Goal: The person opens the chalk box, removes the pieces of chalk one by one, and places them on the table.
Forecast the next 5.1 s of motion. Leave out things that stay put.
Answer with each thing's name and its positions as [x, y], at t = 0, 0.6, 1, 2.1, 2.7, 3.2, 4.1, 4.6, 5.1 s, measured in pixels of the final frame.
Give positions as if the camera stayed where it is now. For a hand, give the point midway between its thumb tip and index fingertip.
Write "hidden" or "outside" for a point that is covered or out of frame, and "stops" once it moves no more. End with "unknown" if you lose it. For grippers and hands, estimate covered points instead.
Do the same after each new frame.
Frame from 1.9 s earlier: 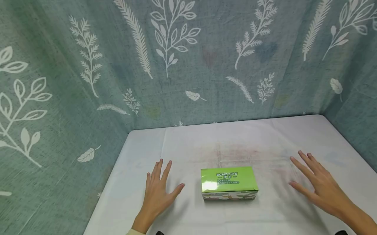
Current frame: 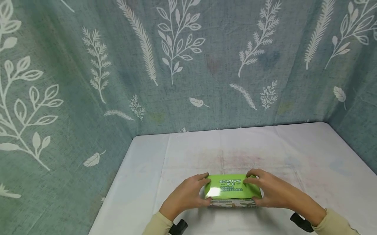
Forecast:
left hand: [204, 189] [205, 190] [204, 189] [199, 183] [207, 180] [196, 177] [205, 184] stops
right hand: [240, 191] [242, 189] [244, 190] [252, 182] [242, 183] [252, 176] [245, 187] [242, 189] [242, 185]

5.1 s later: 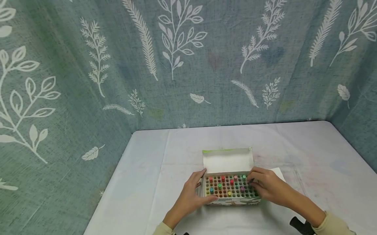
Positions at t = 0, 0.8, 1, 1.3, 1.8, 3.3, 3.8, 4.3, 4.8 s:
dark blue chalk stick: [251, 185] [265, 164] [268, 161] [269, 159] [271, 161] [273, 165] stops
right hand: [240, 183] [260, 160] [267, 157] [271, 155] [273, 157] [277, 165] [276, 160] [268, 159] [259, 164]

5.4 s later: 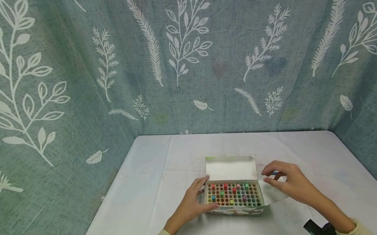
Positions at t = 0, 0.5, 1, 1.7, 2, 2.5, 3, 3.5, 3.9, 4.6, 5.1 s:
light green chalk stick: [247, 186] [247, 186] [247, 186] [246, 186] [246, 185] [248, 182] [252, 176] [261, 169] [268, 168] [276, 168] [280, 169]
right hand: [255, 177] [249, 182] [241, 186] [237, 188] [237, 187] [239, 184] [248, 174] [260, 167] [267, 166] [276, 165] [280, 166]

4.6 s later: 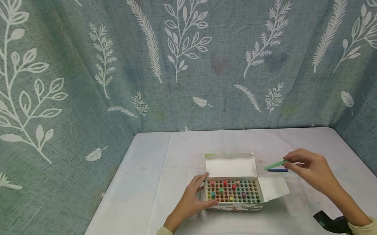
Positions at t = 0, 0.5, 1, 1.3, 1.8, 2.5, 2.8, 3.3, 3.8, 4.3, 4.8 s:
light green chalk stick: [275, 165] [279, 166] [281, 169] [280, 170] [281, 174] [282, 175] [282, 175] [285, 176] stops
right hand: [276, 162] [280, 163] [282, 165] [282, 167] [280, 170] [281, 174] [282, 173] [281, 168] [278, 165] [274, 166] [268, 169]

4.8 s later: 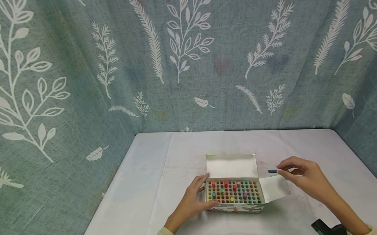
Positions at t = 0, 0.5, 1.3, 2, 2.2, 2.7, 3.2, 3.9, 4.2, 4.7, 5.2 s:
purple chalk stick: [245, 196] [245, 196] [245, 196] [245, 196] [245, 196] [244, 196] [245, 196] [244, 194] [246, 193] [252, 185] [259, 177]
right hand: [269, 170] [263, 173] [248, 183] [237, 191] [236, 193] [234, 197] [234, 198] [235, 194] [238, 190] [249, 181] [260, 174]

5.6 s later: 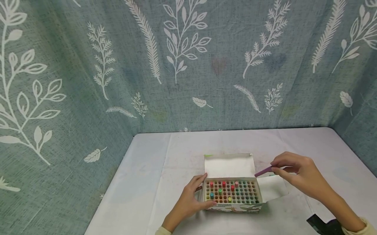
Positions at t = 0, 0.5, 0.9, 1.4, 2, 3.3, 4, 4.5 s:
purple chalk stick: [264, 172] [271, 167] [276, 168] [281, 171] [285, 177] [288, 184] stops
right hand: [264, 168] [272, 163] [277, 164] [282, 166] [283, 172] [283, 182] [283, 178] [281, 172]

